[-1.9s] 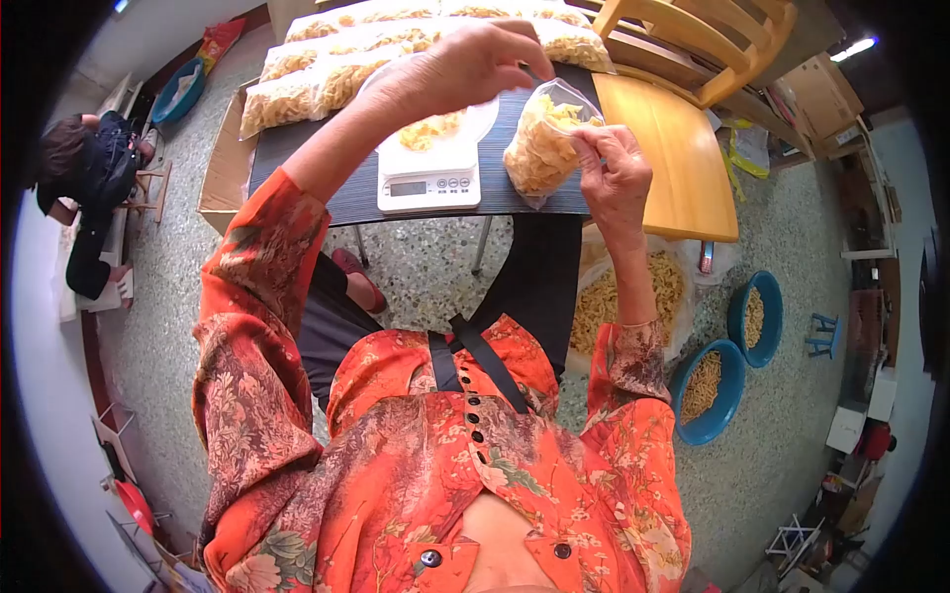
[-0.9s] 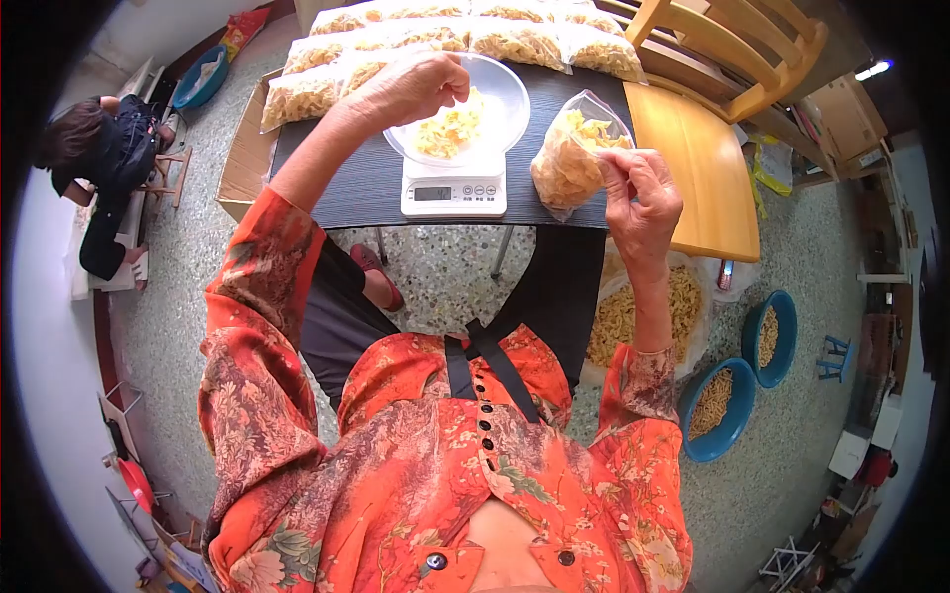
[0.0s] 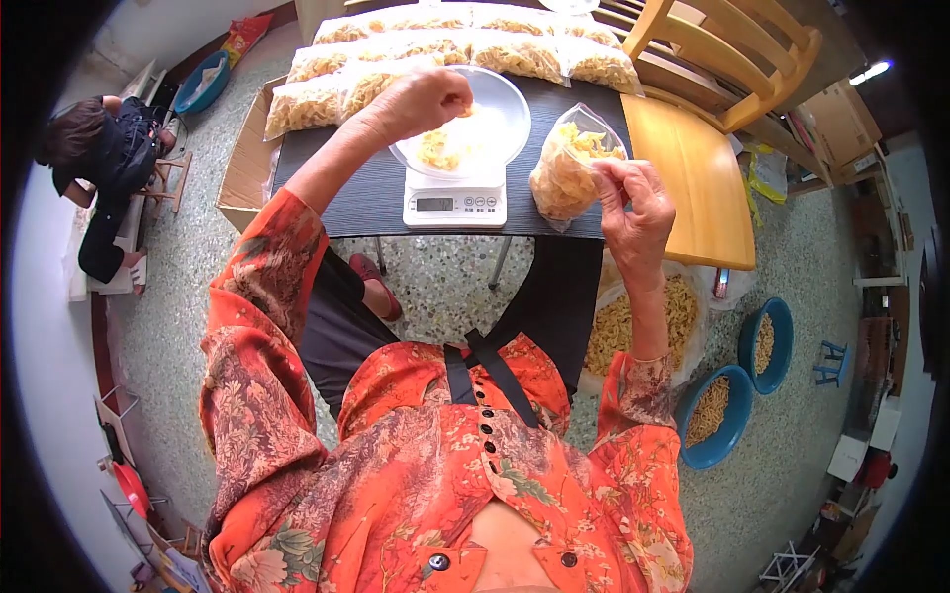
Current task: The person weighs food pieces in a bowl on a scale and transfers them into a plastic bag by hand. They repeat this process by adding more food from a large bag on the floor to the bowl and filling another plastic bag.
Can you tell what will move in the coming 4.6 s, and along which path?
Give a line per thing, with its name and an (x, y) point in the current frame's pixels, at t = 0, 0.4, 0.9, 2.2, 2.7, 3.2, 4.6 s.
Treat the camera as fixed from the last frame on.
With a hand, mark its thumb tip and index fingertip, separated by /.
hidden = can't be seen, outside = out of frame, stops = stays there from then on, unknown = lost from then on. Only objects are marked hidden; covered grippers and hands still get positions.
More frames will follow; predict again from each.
handful of yellow food pieces: (465, 111) (466, 58) (589, 145) hidden hidden hidden hidden
handful of yellow food pieces: (435, 150) (435, 150) (435, 150) (449, 144) (454, 130) (504, 76) hidden
left hand: (459, 108)/(463, 104) (445, 54)/(452, 51) (579, 155)/(586, 148) (431, 145)/(450, 131) (439, 120)/(444, 120) (488, 64)/(488, 57) (461, 154)/(470, 127)

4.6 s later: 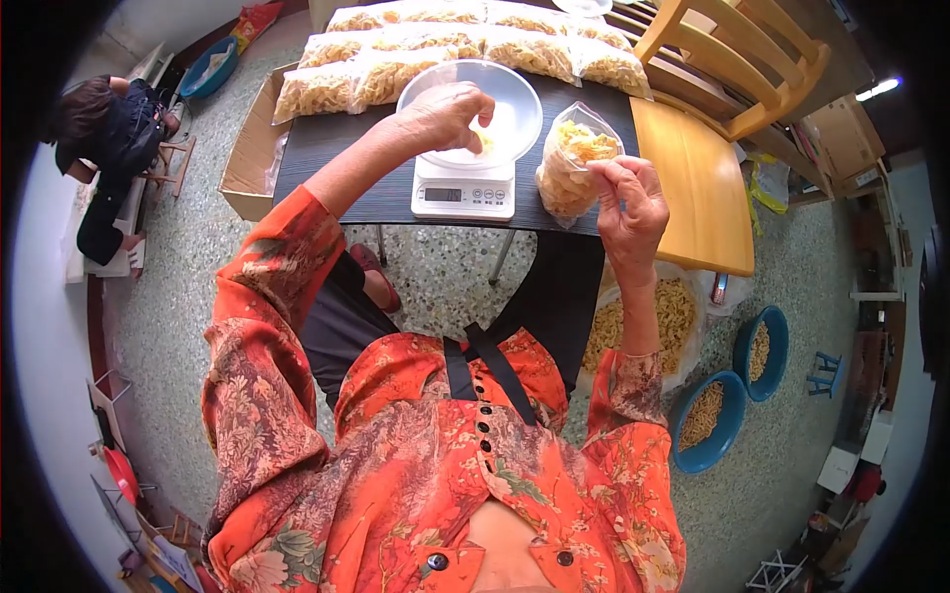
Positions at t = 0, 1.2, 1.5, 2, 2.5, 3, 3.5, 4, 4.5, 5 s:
clear zip bag of yellow food pieces: (574, 166) (573, 163) (573, 165) (576, 182) (593, 179) (599, 163) (592, 170) (601, 162) stops
pinch of yellow food pieces: (482, 142) (483, 142) (521, 78) (589, 144) hidden hidden hidden hidden hidden hidden
left hand: (470, 149)/(480, 123) (475, 138)/(478, 135) (523, 81)/(515, 78) (580, 135)/(580, 136) (593, 137)/(598, 121) (595, 134)/(590, 130) (590, 168)/(603, 148) (603, 136)/(592, 124) (599, 140)/(596, 129) (607, 133)/(604, 128)
right hand: (593, 174)/(597, 164) (591, 171)/(595, 160) (590, 169)/(595, 160) (595, 178)/(601, 169) (633, 166)/(635, 164) (652, 160)/(654, 154) (615, 178)/(626, 154) (634, 155)/(643, 149) (634, 158)/(642, 153) (628, 163)/(645, 143)

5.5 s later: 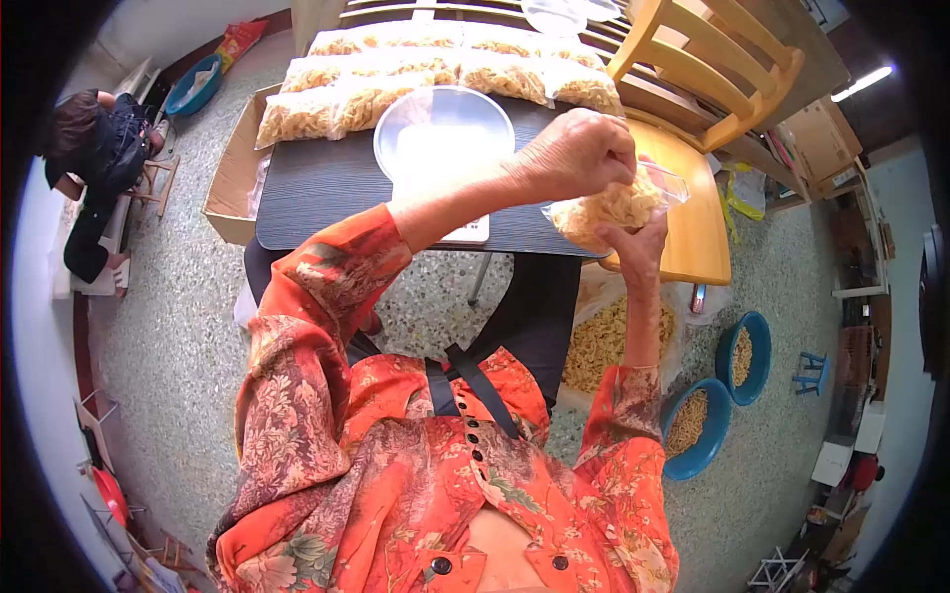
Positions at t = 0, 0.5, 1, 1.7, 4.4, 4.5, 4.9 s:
clear zip bag of yellow food pieces: (606, 208) (606, 199) (603, 198) (613, 142) hidden hidden (569, 81)
left hand: (625, 177)/(623, 169) (626, 157)/(623, 151) (620, 163)/(615, 157) (650, 94)/(650, 85) unknown
right hand: (594, 221)/(630, 168) (585, 223)/(616, 179) (611, 217)/(624, 168) (673, 112)/(663, 101) unknown

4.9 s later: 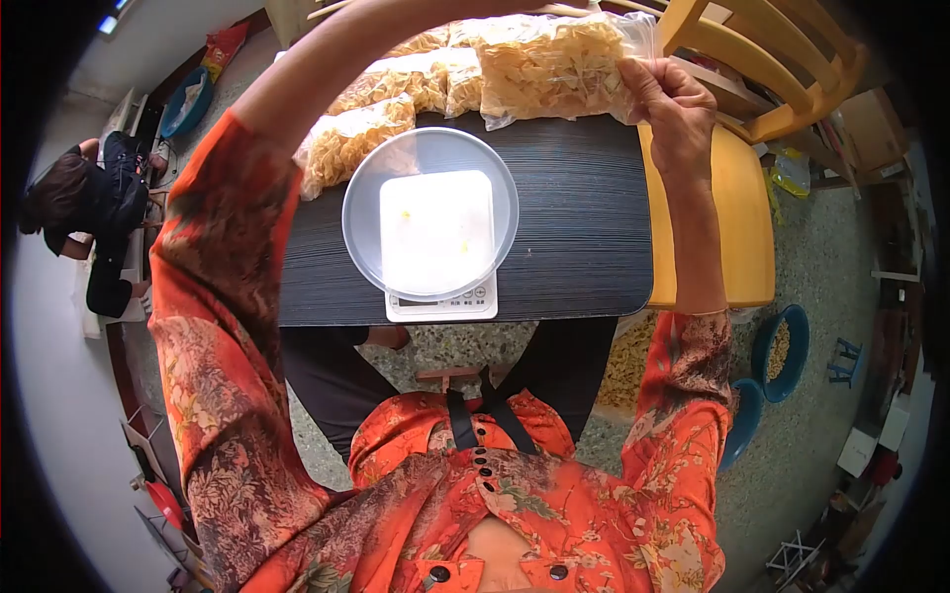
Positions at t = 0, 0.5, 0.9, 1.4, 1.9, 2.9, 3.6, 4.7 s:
clear zip bag of yellow food pieces: (557, 70) (524, 84) (511, 90) (509, 92) (511, 94) (511, 89) (513, 91) (497, 85)
left hand: (587, 3)/outside (440, 57)/(440, 49) (417, 77)/(419, 71) (405, 73)/(413, 63) (413, 80)/(418, 72) (445, 78)/(462, 72) (447, 83)/(459, 79) (418, 91)/(444, 82)
right hand: (621, 58)/(620, 74) (590, 85)/(586, 93) (568, 84)/(562, 95) (554, 90)/(552, 98) (551, 94)/(551, 106) (549, 91)/(547, 105) (551, 92)/(553, 103) (530, 120)/(511, 88)

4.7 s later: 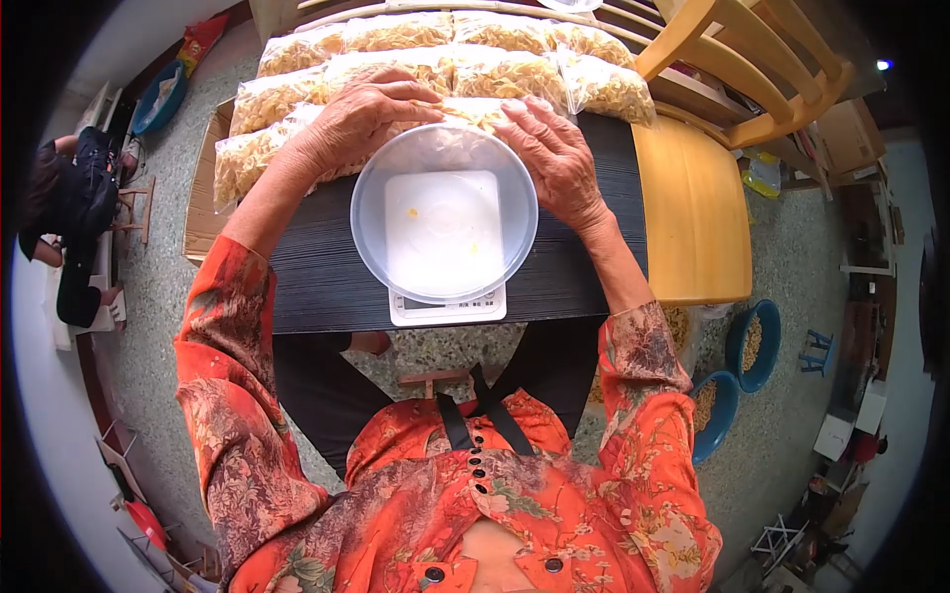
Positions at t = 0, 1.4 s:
left hand: (416, 126)/(438, 118) (339, 121)/(362, 114)
right hand: (512, 152)/(496, 124) (537, 128)/(546, 156)

